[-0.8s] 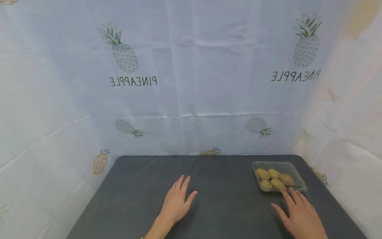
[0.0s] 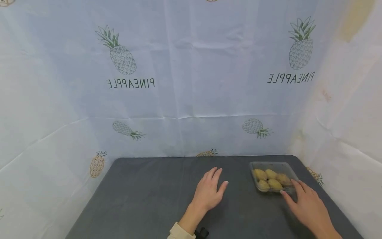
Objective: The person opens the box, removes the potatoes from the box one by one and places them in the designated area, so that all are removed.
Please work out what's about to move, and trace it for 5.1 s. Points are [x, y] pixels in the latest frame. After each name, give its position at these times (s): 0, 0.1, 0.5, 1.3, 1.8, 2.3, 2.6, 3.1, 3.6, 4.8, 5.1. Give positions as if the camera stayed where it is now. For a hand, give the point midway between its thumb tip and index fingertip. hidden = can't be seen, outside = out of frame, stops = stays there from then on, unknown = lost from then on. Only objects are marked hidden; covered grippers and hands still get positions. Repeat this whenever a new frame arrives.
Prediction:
clear plastic clamshell box: [275, 177] [275, 177] [275, 177] [275, 177] [275, 178] [275, 178] [274, 179] [268, 179] [263, 180] [243, 179] [238, 179]
brownish oblong potato: [284, 179] [284, 179] [284, 179] [284, 179] [284, 179] [283, 180] [282, 180] [276, 182] [272, 183] [251, 181] [246, 181]
yellow oval potato: [275, 185] [275, 185] [275, 185] [275, 185] [275, 185] [274, 186] [273, 186] [267, 187] [262, 187] [242, 187] [237, 187]
small yellow potato: [271, 174] [271, 174] [271, 174] [271, 174] [271, 174] [270, 174] [270, 174] [264, 176] [260, 177] [241, 176] [236, 176]
left hand: [224, 177] [228, 176] [239, 175] [252, 176] [260, 179] [263, 179] [262, 180] [256, 181] [251, 182] [230, 182] [225, 182]
right hand: [290, 187] [291, 187] [295, 182] [297, 183] [296, 182] [295, 182] [294, 183] [288, 185] [282, 185] [260, 185] [255, 185]

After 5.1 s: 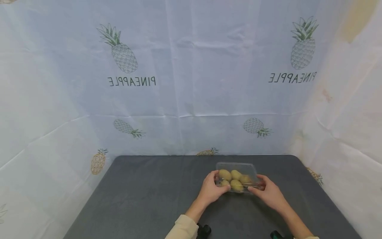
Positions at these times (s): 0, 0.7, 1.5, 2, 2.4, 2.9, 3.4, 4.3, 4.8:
clear plastic clamshell box: [238, 178] [227, 178] [215, 176] [211, 176] [208, 175] stops
brownish oblong potato: [246, 180] [235, 180] [225, 179] [221, 179] [218, 178] stops
yellow oval potato: [237, 186] [225, 185] [215, 184] [210, 184] [208, 183] stops
small yellow potato: [236, 175] [226, 174] [215, 173] [211, 173] [208, 172] stops
left hand: [225, 180] [213, 180] [201, 179] [197, 179] [194, 177] stops
right hand: [254, 184] [242, 183] [230, 182] [226, 181] [224, 181] [223, 180] [219, 180] [218, 178] [219, 175]

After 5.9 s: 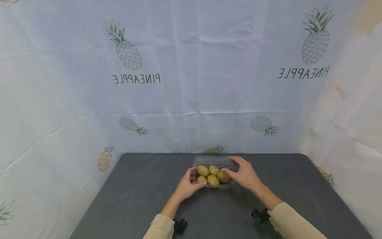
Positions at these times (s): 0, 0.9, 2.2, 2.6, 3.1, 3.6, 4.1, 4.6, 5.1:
right hand: [226, 165] [232, 155] [231, 156] [231, 158] [232, 161] [227, 169] [223, 173] [221, 176] [220, 177]

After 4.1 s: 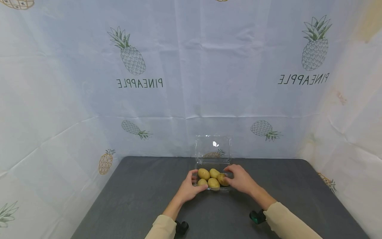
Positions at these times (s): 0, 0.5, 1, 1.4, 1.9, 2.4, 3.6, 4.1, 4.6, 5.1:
brownish oblong potato: [223, 179] [223, 179] [223, 179] [223, 178] [226, 174] [234, 170] [245, 171] stops
right hand: [224, 177] [222, 180] [221, 181] [222, 181] [224, 177] [232, 171] [244, 173] [245, 174] [242, 170] [232, 171]

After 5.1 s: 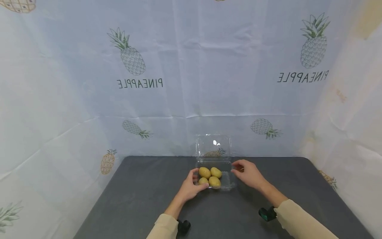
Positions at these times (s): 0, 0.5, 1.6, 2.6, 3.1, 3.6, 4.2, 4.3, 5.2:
yellow oval potato: [215, 182] [215, 182] [214, 181] [214, 181] [216, 179] [222, 179] [235, 176] [237, 175] [259, 163]
right hand: [233, 170] [223, 174] [213, 183] [213, 184] [214, 181] [220, 181] [234, 178] [236, 176] [259, 164]

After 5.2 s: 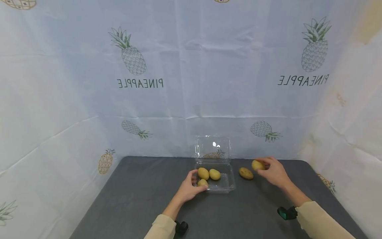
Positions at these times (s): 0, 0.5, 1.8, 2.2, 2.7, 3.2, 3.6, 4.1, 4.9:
yellow oval potato: [258, 165] [259, 172] hidden hidden [259, 173] stops
right hand: [258, 166] [259, 173] [249, 168] [239, 168] [227, 170] [219, 171] [214, 173] [213, 175] [215, 177]

